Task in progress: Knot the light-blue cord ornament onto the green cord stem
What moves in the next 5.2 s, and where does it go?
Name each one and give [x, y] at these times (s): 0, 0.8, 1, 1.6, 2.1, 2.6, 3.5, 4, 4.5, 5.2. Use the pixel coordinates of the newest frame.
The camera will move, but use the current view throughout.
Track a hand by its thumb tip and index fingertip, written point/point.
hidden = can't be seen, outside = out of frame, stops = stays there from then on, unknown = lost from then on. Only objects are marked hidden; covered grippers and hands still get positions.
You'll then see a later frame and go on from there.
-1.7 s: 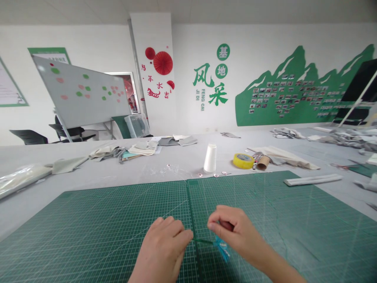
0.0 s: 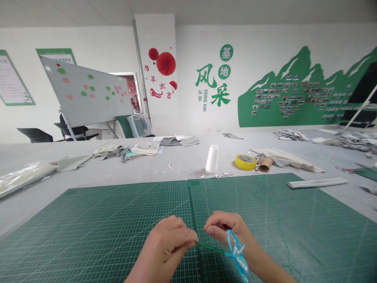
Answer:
light-blue cord ornament with green stem: [236, 254] [221, 230] [210, 214] [205, 206] [212, 211] [236, 266] [208, 213] [209, 208] [232, 250] [218, 245]
left hand: [192, 237]/[196, 252] [174, 232]/[187, 235] [174, 224]/[183, 224] [176, 220]/[181, 221] [182, 222]/[187, 229] [193, 245]/[194, 262] [176, 222]/[182, 227] [180, 220]/[185, 226] [191, 235]/[193, 253] [176, 235]/[183, 247]
right hand: [205, 227]/[206, 236] [212, 226]/[214, 238] [212, 230]/[210, 239] [207, 227]/[205, 237] [205, 223]/[209, 238] [207, 233]/[213, 239] [212, 232]/[209, 241] [208, 227]/[204, 235] [208, 227]/[208, 238] [211, 228]/[214, 237]

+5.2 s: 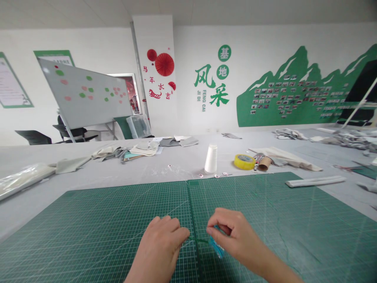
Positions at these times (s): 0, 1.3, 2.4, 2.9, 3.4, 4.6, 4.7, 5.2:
light-blue cord ornament with green stem: [216, 244] [224, 233] [207, 210] [204, 205] [215, 218] [212, 220] [210, 216] [204, 206]
left hand: [175, 235]/[182, 247] [188, 230]/[191, 244] [176, 221]/[182, 225] [176, 219]/[181, 225] [183, 225]/[187, 235] [175, 229]/[184, 237] [175, 227]/[184, 232] [176, 218]/[181, 221]
right hand: [209, 228]/[212, 237] [205, 226]/[209, 237] [210, 229]/[210, 239] [208, 228]/[205, 239] [205, 224]/[211, 239] [211, 227]/[211, 238] [211, 227]/[210, 237] [207, 230]/[203, 239]

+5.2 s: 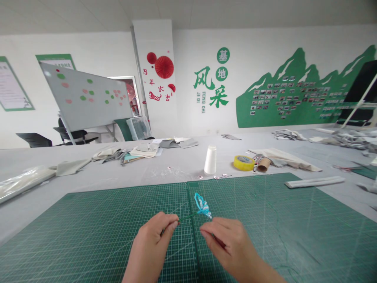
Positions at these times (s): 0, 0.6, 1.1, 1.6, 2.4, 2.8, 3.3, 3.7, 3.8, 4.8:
light-blue cord ornament with green stem: [203, 208] [220, 233] [225, 271] [205, 225] [207, 213] [227, 259] [221, 265] [212, 247] [204, 221] [201, 209]
left hand: [175, 220]/[180, 222] [187, 234]/[189, 247] [184, 251]/[184, 270] [173, 231]/[177, 243] [178, 226]/[182, 233] [191, 242]/[189, 263] [182, 245]/[183, 264] [176, 236]/[179, 251] [174, 229]/[179, 238] [182, 227]/[185, 233]
right hand: [205, 230]/[201, 240] [203, 228]/[208, 239] [203, 241]/[209, 247] [207, 233]/[209, 243] [203, 228]/[211, 244] [204, 235]/[208, 242] [205, 233]/[212, 243] [205, 231]/[212, 241] [205, 231]/[210, 243] [210, 231]/[194, 219]

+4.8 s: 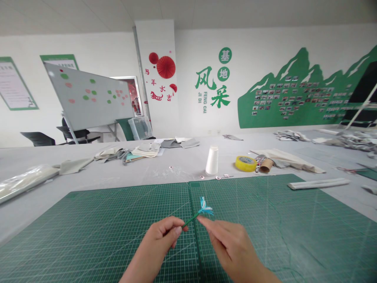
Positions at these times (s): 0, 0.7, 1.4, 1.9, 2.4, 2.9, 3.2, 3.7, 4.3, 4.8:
light-blue cord ornament with green stem: [204, 209] [203, 217] [200, 222] [195, 215] [199, 220] [206, 233] [218, 271] [214, 274] [195, 219] [203, 230]
left hand: [184, 226]/[187, 232] [188, 233]/[192, 241] [193, 229]/[186, 243] [189, 222]/[182, 238] [192, 228]/[185, 237] [195, 238]/[190, 250] [197, 281]/outside [190, 278]/outside [184, 229]/[182, 240] [191, 240]/[187, 250]
right hand: [213, 232]/[197, 219] [209, 236]/[196, 229] [204, 243]/[193, 235] [200, 242]/[191, 247] [194, 241]/[192, 255] [195, 239]/[197, 253] [198, 255]/[201, 263] [200, 248]/[208, 258] [203, 245]/[200, 256] [195, 240]/[204, 252]

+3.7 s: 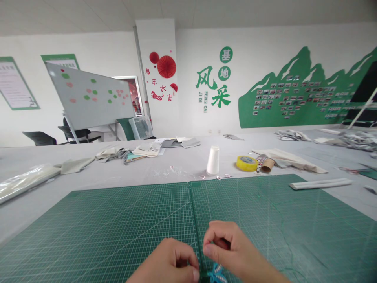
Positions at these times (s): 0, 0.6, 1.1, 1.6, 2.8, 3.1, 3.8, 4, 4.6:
light-blue cord ornament with green stem: [216, 274] [197, 219] [205, 230] [226, 280] [200, 218] [218, 258] [213, 272] [207, 259] [196, 220]
left hand: [193, 278]/outside [186, 229]/[184, 240] [194, 240]/[189, 250] outside [192, 228]/[187, 240] [200, 261]/[194, 272] [189, 275]/outside [188, 259]/[190, 273] [185, 229]/[182, 241]
right hand: [202, 248]/[210, 258] [205, 246]/[202, 256] [197, 240]/[206, 252] [201, 257]/[210, 262] [199, 238]/[205, 251] [198, 247]/[205, 255] [203, 247]/[208, 257] [204, 248]/[207, 259] [202, 249]/[207, 262]

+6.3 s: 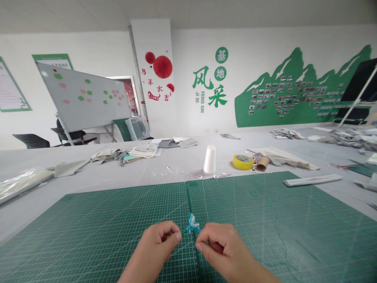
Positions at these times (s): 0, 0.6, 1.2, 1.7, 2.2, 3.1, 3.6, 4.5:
light-blue cord ornament with green stem: [193, 225] [196, 222] [215, 272] [204, 257] [193, 223] [211, 258] [210, 266] [193, 219]
left hand: [181, 234]/[179, 247] [186, 232]/[182, 243] [191, 282]/outside [184, 262]/[183, 272] [181, 233]/[179, 245] [195, 262]/[188, 275] [188, 271]/outside [183, 230]/[179, 242]
right hand: [199, 246]/[201, 258] [193, 244]/[201, 253] [199, 250]/[202, 253] [197, 239]/[202, 249] [200, 246]/[200, 256] [198, 243]/[200, 247] [198, 247]/[208, 250] [196, 241]/[200, 254]

